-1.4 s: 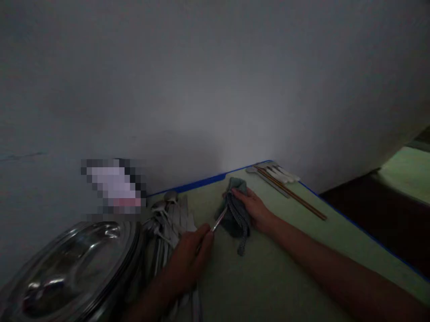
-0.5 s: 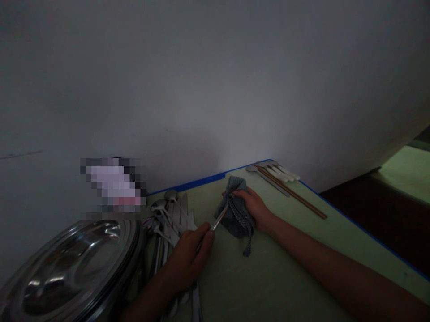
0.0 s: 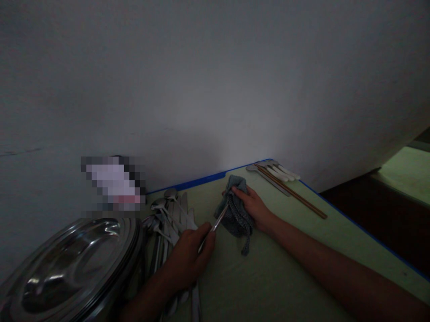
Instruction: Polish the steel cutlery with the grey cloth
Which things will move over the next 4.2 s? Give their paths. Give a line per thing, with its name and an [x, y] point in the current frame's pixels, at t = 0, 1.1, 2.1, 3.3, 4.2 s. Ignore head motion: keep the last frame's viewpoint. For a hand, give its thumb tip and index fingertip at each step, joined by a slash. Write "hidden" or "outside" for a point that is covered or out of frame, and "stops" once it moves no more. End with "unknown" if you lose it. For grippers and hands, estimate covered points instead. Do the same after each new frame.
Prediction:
left hand: [215, 235]/[214, 246] [214, 235]/[215, 245] [214, 228]/[211, 244] [219, 238]/[212, 258] [216, 230]/[210, 253]
right hand: [231, 187]/[228, 188] [232, 193]/[226, 189] [229, 198]/[229, 187] [234, 185]/[229, 194] [233, 184]/[226, 189]

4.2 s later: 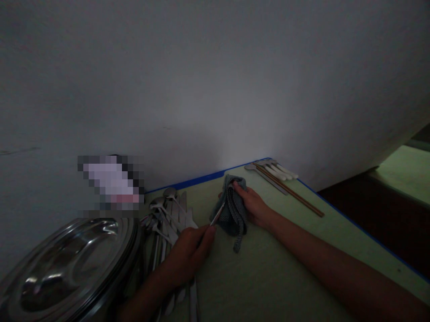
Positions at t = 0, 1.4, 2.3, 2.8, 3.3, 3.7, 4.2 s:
steel spoon: [218, 214] [214, 206] [223, 211] [223, 212] [220, 212] [218, 212] [216, 212]
grey cloth: [232, 207] [237, 208] [238, 206] [239, 201] [235, 203] [231, 206] [230, 207]
left hand: [215, 229]/[208, 252] [204, 222]/[201, 250] [213, 232]/[209, 255] [214, 231]/[209, 254] stops
right hand: [231, 183]/[224, 188] [246, 173]/[226, 183] [244, 176]/[229, 176] [247, 174]/[234, 170] [249, 174]/[230, 176] [234, 199]/[229, 188] [228, 190]/[229, 185]

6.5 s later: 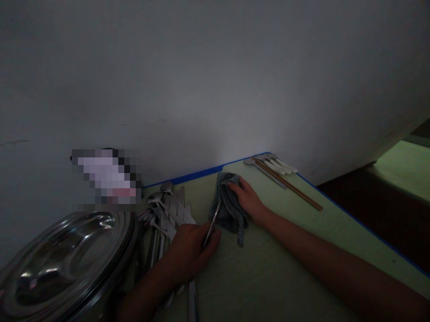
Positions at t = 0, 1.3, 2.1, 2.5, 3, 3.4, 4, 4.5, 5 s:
left hand: [217, 233]/[212, 247] [217, 234]/[212, 247] [216, 235]/[211, 249] [217, 235]/[212, 248] [216, 235]/[211, 249] [217, 233]/[210, 249] [217, 231]/[210, 247] [216, 234]/[210, 249] [217, 240]/[210, 256]
right hand: [228, 182]/[224, 181] [234, 181]/[227, 179] [229, 182]/[225, 181] [229, 182]/[224, 182] [228, 182]/[223, 182] [231, 180]/[227, 184] [225, 188]/[224, 181] [241, 173]/[233, 184] [229, 179]/[225, 184]

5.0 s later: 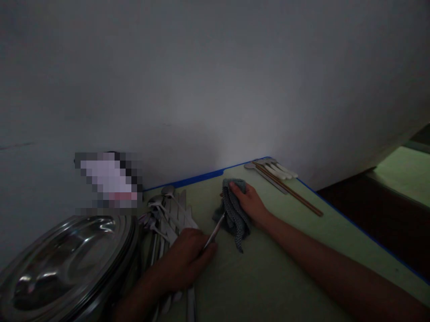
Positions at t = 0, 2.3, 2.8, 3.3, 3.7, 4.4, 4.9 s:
steel spoon: [220, 222] [218, 220] [216, 214] [218, 210] [221, 200] [214, 223] [199, 213]
grey cloth: [234, 209] [229, 209] [229, 214] [227, 218] [229, 219] [239, 235] [244, 226]
left hand: [217, 245]/[211, 261] [216, 239]/[211, 257] [215, 233]/[210, 252] [218, 235]/[215, 251] [213, 226]/[208, 245] [207, 225]/[201, 204] [185, 216]/[175, 207]
right hand: [230, 184]/[226, 188] [240, 182]/[228, 188] [231, 185]/[224, 191] [224, 192]/[220, 195] [222, 194]/[219, 198] [216, 228]/[218, 228] [224, 205]/[223, 207]

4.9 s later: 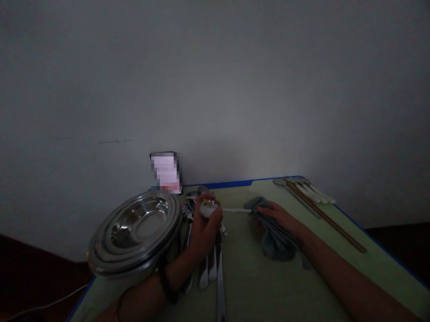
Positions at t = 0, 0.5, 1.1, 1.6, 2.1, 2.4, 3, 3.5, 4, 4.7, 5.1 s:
steel spoon: [232, 210] [229, 207] [222, 208] [235, 220] [237, 219] [240, 220] [239, 222] [241, 227] [240, 231] stops
grey cloth: [272, 233] [265, 235] [257, 217] [254, 208] [253, 211] [250, 214] [249, 210] [250, 218] stops
left hand: [222, 209]/[214, 200] [220, 207]/[225, 207] [225, 207]/[229, 219] [238, 221]/[236, 238] [240, 222]/[241, 233] [242, 224]/[240, 236] [241, 225]/[241, 236] [241, 231]/[240, 241] [244, 232]/[242, 241] [245, 234]/[241, 245] [245, 235]/[240, 245]
right hand: [254, 209]/[252, 211] [249, 214]/[246, 218] [260, 192]/[249, 198] [267, 188]/[257, 193] [266, 193]/[261, 197] [259, 202]/[254, 201] [257, 204]/[253, 196] [248, 212]/[247, 206] [250, 200]/[245, 206] [261, 193]/[251, 200] [257, 198]/[249, 202]

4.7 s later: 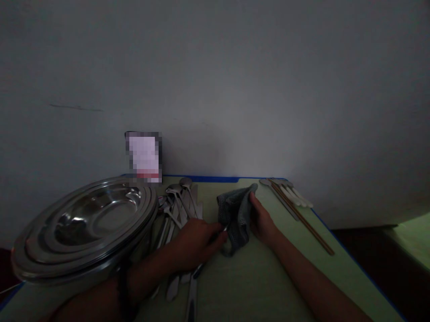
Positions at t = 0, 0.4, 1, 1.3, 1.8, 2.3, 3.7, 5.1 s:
steel spoon: [222, 231] [222, 231] [222, 229] [222, 226] [231, 229] [231, 231] [230, 230] [231, 218]
grey cloth: [236, 216] [235, 217] [235, 218] [233, 219] [241, 204] [240, 206] [240, 207] [240, 210]
left hand: [226, 235]/[220, 246] [226, 236]/[219, 246] [225, 234]/[220, 243] [224, 230]/[219, 240] [229, 267]/[222, 252] [234, 270]/[221, 255] [229, 263]/[221, 258] [230, 252]/[223, 222]
right hand: [248, 193]/[237, 199] [243, 197]/[235, 201] [241, 198]/[234, 201] [232, 209]/[230, 201] [244, 194]/[242, 193] [240, 198]/[239, 193] stops

